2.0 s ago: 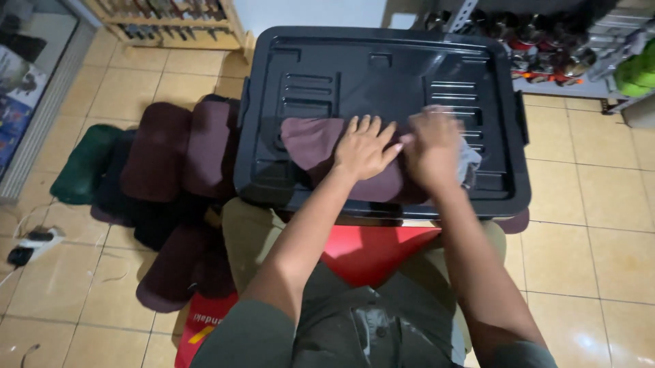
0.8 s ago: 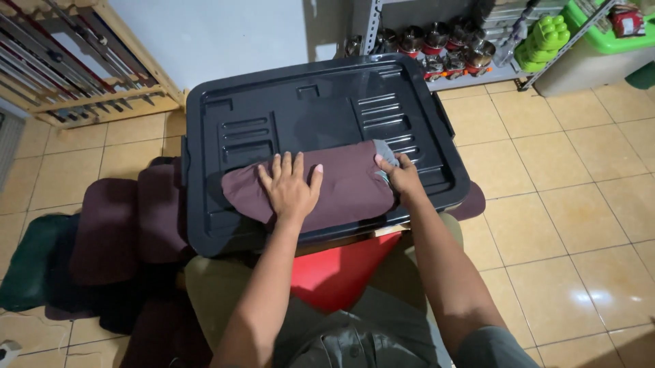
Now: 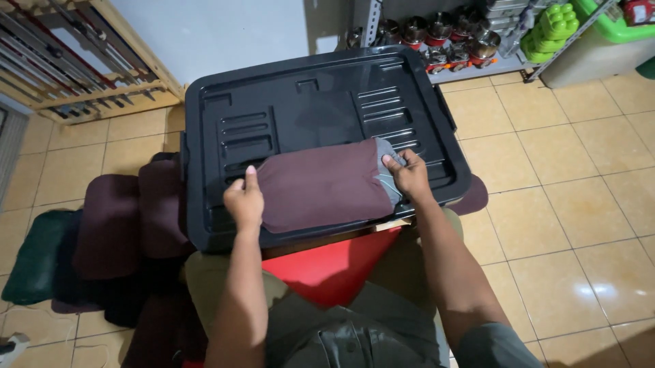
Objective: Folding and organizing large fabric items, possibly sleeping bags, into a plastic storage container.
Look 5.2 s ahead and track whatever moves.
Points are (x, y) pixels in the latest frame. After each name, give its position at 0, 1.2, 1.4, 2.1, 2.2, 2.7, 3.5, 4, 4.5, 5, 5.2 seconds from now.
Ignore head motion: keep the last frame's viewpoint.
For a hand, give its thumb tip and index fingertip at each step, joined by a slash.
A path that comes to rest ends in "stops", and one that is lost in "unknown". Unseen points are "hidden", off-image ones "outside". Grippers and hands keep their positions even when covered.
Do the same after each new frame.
grey rolled sleeping bag: (387, 174) (390, 160) (388, 160) (392, 158) (390, 159) (391, 170) (386, 170) (393, 169) (387, 153) (390, 167) (389, 167)
left hand: (251, 172)/(255, 187) (241, 183)/(244, 193) (238, 185)/(242, 193) (237, 174)/(242, 177) (233, 180)/(241, 184) (258, 205)/(262, 209) (238, 179)/(243, 186) (271, 201)/(272, 194) (254, 166)/(259, 173) (258, 192)/(265, 195) (272, 191)/(267, 189)
right hand: (384, 158)/(393, 161) (399, 154)/(407, 152) (398, 154)/(409, 155) (387, 155)/(386, 168) (384, 158)/(385, 171) (395, 180)/(396, 181) (396, 151)/(404, 166) (399, 170)/(411, 173) (387, 151)/(403, 156) (409, 169)/(416, 168) (399, 167)/(421, 163)

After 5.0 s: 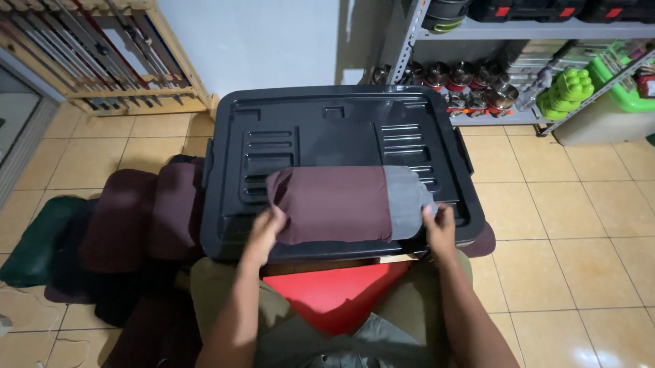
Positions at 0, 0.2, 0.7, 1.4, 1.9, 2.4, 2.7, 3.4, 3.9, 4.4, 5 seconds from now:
grey rolled sleeping bag: (407, 201) (407, 201) (404, 194) (400, 205) (400, 194) (394, 201) (398, 200) (391, 200) (398, 203) (394, 200) (402, 204)
left hand: (278, 208)/(282, 211) (292, 209)/(286, 206) (283, 193)/(285, 202) (291, 214)/(285, 210) (279, 197)/(275, 209) (256, 195)/(252, 208) (284, 218)/(284, 218) (260, 192)/(257, 198) (302, 227)/(288, 215) (278, 192)/(278, 197) (299, 209)/(290, 208)
right hand: (426, 206)/(432, 206) (417, 203)/(438, 202) (409, 188)/(427, 191) (427, 198)/(431, 203) (407, 182)/(424, 190) (411, 188)/(425, 194) (410, 205)/(420, 207) (401, 185)/(415, 189) (400, 216)/(425, 206) (393, 192)/(417, 183) (411, 216)/(435, 199)

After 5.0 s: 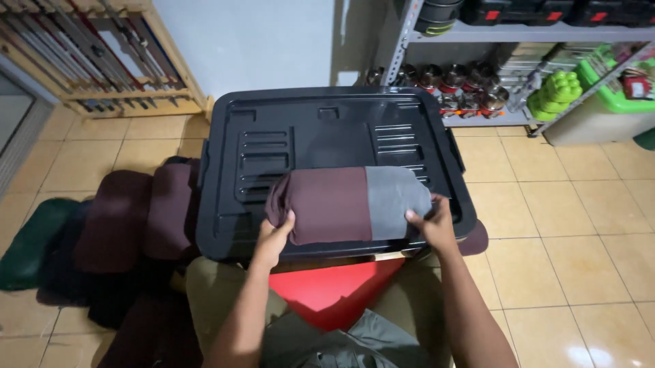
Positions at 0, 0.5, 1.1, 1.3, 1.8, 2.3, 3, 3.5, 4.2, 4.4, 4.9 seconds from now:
maroon drawstring stuff sack: (322, 205) (331, 201) (317, 202) (317, 207) (319, 206) (313, 207) (313, 202) (290, 206) (282, 207) (276, 201) (278, 207)
grey rolled sleeping bag: (396, 201) (390, 197) (394, 201) (392, 204) (388, 193) (385, 196) (382, 191) (369, 197) (438, 158) (427, 134) (391, 125)
left hand: (295, 206)/(287, 206) (289, 182)/(284, 184) (294, 211)/(283, 206) (287, 199)/(281, 199) (280, 187)/(278, 193) (272, 201)/(266, 202) (265, 193)/(270, 203) (248, 191)/(248, 200) (244, 200)/(218, 196) (301, 211)/(278, 203) (305, 215)/(302, 212)
right hand: (405, 212)/(428, 196) (395, 182)/(420, 182) (427, 202)/(429, 198) (431, 183)/(433, 196) (383, 202)/(411, 180) (394, 199)/(417, 183) (386, 191)/(410, 183) (392, 192)/(413, 189) (467, 187)/(478, 203) (452, 158)/(464, 175) (425, 173)/(445, 173)

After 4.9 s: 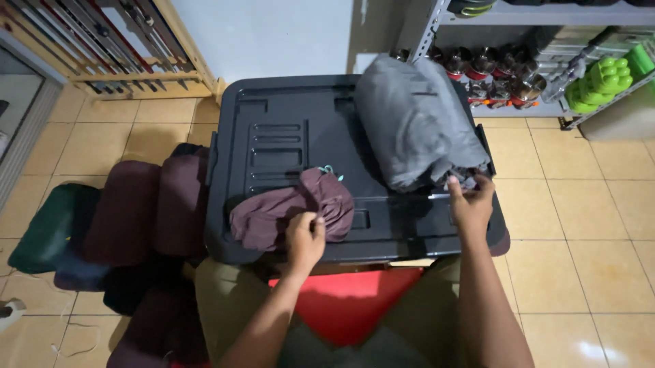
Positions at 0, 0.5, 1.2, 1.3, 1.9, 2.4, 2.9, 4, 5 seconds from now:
maroon drawstring stuff sack: (292, 210) (335, 240) (345, 249) (345, 252) (328, 196) (324, 201) (324, 213) (362, 195) (327, 233)
left hand: (320, 219)/(317, 216) (334, 274)/(330, 237) (272, 217)/(270, 218) (280, 229)/(277, 231) (257, 190)/(241, 188) (272, 216)/(270, 216) (268, 245)/(266, 235) (269, 182)/(280, 174) (297, 237)/(291, 227)
right hand: (454, 179)/(476, 179) (378, 249)/(381, 254) (402, 222)/(410, 211) (401, 224)/(413, 214) (411, 188)/(438, 173) (375, 234)/(379, 229) (391, 247)/(388, 240) (473, 182)/(475, 181) (393, 234)/(408, 226)

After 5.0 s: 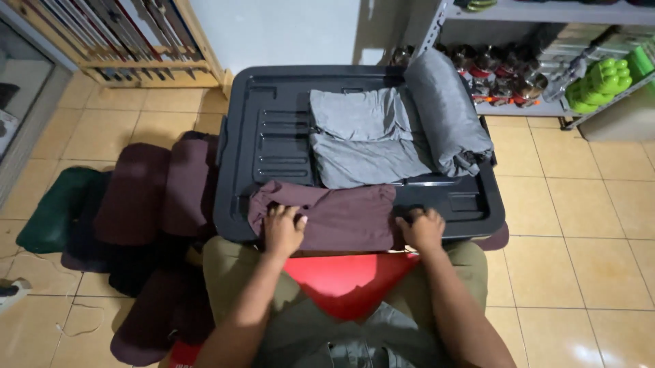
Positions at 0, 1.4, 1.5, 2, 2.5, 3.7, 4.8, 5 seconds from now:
maroon drawstring stuff sack: (333, 217) (364, 247) (370, 269) (367, 270) (370, 249) (385, 246) (379, 261) (393, 283)
left hand: (304, 219)/(298, 209) (349, 222)/(360, 225) (387, 283)/(380, 254) (388, 302)/(380, 253) (363, 234)/(367, 230) (357, 216)/(359, 213) (338, 217)/(324, 200) (404, 257)/(398, 232)
right hand: (396, 221)/(410, 214) (407, 255)/(411, 246) (399, 264)/(407, 236) (377, 254)/(372, 227) (375, 256)/(382, 231) (447, 236)/(475, 206) (425, 222)/(416, 223) (408, 224)/(400, 237)

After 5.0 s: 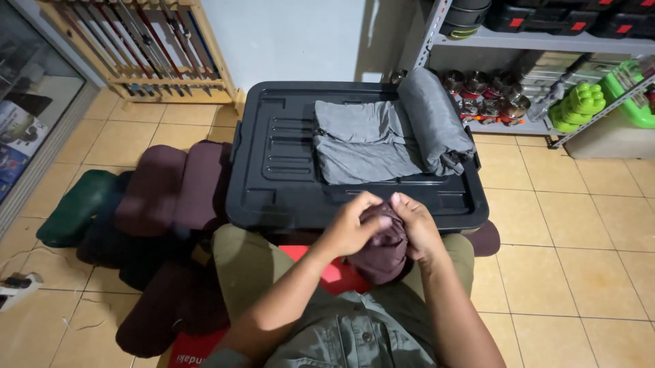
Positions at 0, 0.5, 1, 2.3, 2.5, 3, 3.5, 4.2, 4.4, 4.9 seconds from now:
maroon drawstring stuff sack: (381, 245) (382, 203) (366, 232) (358, 229) (361, 244) (374, 211) (376, 215) (363, 219) (361, 215) (383, 219)
left hand: (389, 221)/(385, 202) (374, 179)/(379, 189) (388, 227)/(388, 195) (361, 179)/(367, 188) (386, 199)/(386, 200) (368, 200)/(366, 195) (359, 182)/(363, 177) (351, 173)/(354, 171) (316, 166)/(319, 165) (385, 210)/(380, 207)
right hand: (393, 195)/(387, 207) (348, 255)/(365, 208) (379, 226)/(392, 190) (391, 207)/(385, 205) (376, 216)/(372, 216) (402, 190)/(392, 194) (456, 183)/(454, 186) (386, 215)/(390, 191) (409, 196)/(410, 186) (410, 186)/(411, 177)

